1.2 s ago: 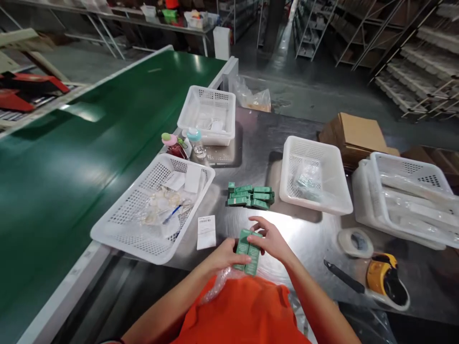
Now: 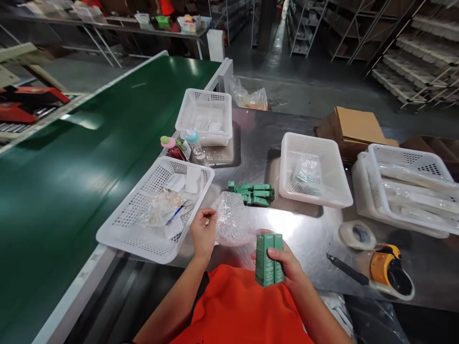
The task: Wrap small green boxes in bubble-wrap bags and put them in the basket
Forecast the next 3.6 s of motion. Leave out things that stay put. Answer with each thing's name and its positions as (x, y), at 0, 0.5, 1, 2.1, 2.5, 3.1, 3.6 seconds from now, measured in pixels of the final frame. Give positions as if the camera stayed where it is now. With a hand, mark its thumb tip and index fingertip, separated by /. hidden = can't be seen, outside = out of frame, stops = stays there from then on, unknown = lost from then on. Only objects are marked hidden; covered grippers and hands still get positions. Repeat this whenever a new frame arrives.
bunch of small green boxes: (270, 259) (267, 259) (263, 256) (257, 256) (266, 242) (253, 246) (260, 247)
small bubble-wrap bag: (232, 219) (236, 216) (237, 216) (232, 223) (242, 230) (230, 224) (229, 236)
left hand: (214, 214)/(213, 213) (218, 214)/(218, 212) (239, 235)/(244, 224) (249, 229)/(240, 237) (228, 233)/(221, 235) (242, 234)/(243, 236) (244, 251)/(248, 248)
right hand: (268, 251)/(259, 234) (267, 251)/(254, 225) (261, 245)/(253, 223) (246, 253)/(249, 241) (261, 233)/(260, 232) (249, 254)/(248, 238) (253, 240)/(254, 239)

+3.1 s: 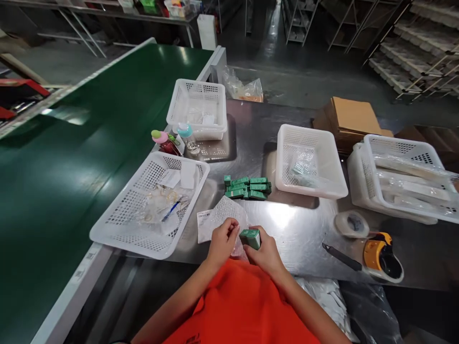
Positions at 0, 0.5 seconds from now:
small bubble-wrap bag: (227, 218) (226, 229)
left hand: (239, 227)/(240, 229) (242, 243)/(245, 241)
right hand: (246, 246)/(245, 231) (250, 232)/(252, 231)

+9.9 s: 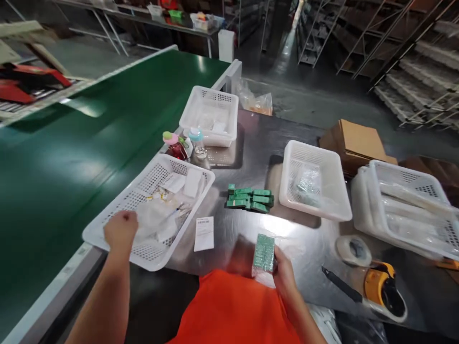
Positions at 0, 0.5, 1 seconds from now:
bunch of small green boxes: (264, 254) (245, 253) (257, 256)
small bubble-wrap bag: (263, 262) (245, 258) (254, 263)
small bubble-wrap bag: (147, 222) (208, 216) (252, 237)
left hand: (137, 212)/(142, 216) (233, 225)/(233, 229) (250, 237)/(245, 240)
right hand: (272, 245)/(268, 247) (259, 240)/(251, 239) (260, 264)/(259, 244)

